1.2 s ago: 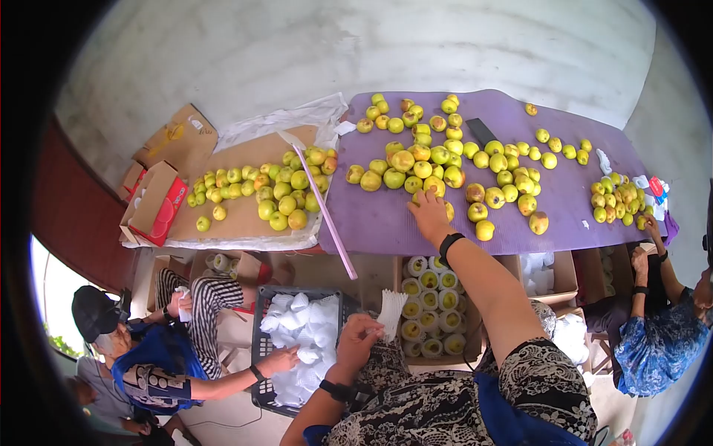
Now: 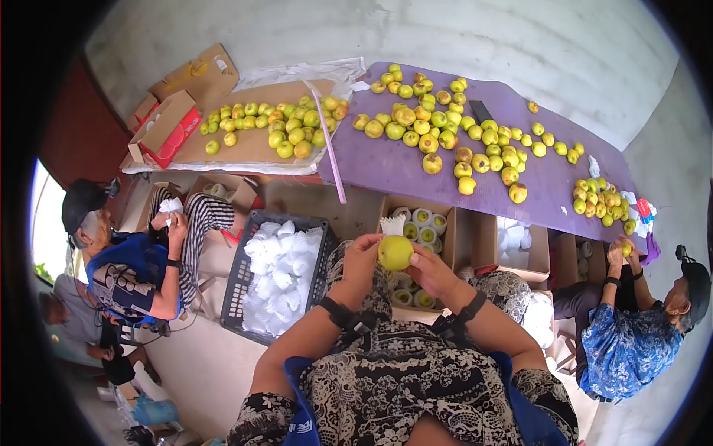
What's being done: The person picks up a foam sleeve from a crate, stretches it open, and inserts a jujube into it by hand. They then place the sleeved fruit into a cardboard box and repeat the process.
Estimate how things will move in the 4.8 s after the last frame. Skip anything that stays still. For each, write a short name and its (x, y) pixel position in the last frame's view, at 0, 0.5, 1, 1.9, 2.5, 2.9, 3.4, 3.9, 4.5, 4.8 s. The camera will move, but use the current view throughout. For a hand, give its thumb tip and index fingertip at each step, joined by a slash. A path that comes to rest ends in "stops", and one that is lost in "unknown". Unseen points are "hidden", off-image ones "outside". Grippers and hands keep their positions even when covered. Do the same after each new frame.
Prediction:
yellow-green jujube: (396, 252) (412, 245) (417, 247) (409, 254) (416, 240) (405, 239) (386, 238) (391, 242) (401, 255) (405, 256)
white foam net sleeve: (392, 227) (393, 242) (394, 245) (401, 247) (406, 234) (393, 229) (384, 225) (390, 231) (401, 252) (403, 256)
left hand: (381, 241)/(383, 235) (385, 243)/(387, 241) (380, 243)/(379, 242) (394, 244)/(393, 243) (402, 255)/(399, 251) (377, 234)/(407, 229) (353, 228)/(395, 222) (399, 258)/(399, 226) (408, 283)/(389, 237) (409, 286)/(398, 237)
right hand: (412, 255)/(393, 244) (429, 245)/(406, 238) (434, 246)/(412, 240) (414, 259)/(414, 242) (418, 254)/(427, 235) (409, 255)/(418, 233) (407, 257)/(413, 252) (419, 261)/(419, 256) (429, 237)/(419, 235) (422, 264)/(408, 245)

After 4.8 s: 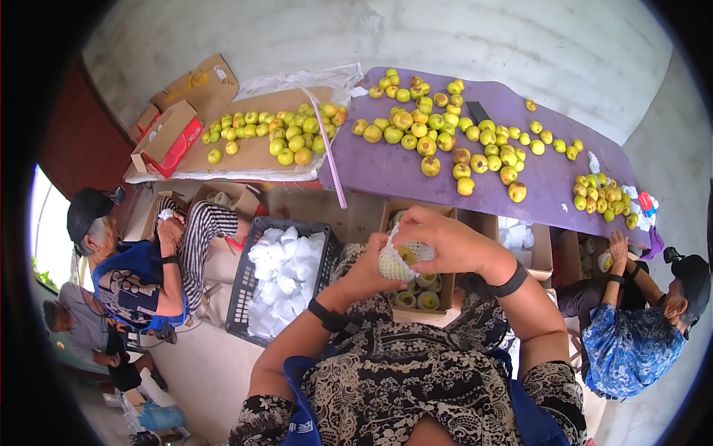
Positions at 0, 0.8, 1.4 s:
yellow-green jujube: (401, 258) (400, 250) (420, 251)
white foam net sleeve: (399, 258) (395, 254) (419, 252)
left hand: (407, 287)/(394, 240) (411, 277)/(386, 228) (370, 257)/(370, 237)
right hand: (417, 265)/(402, 246) (412, 279)/(408, 230) (420, 257)/(419, 237)

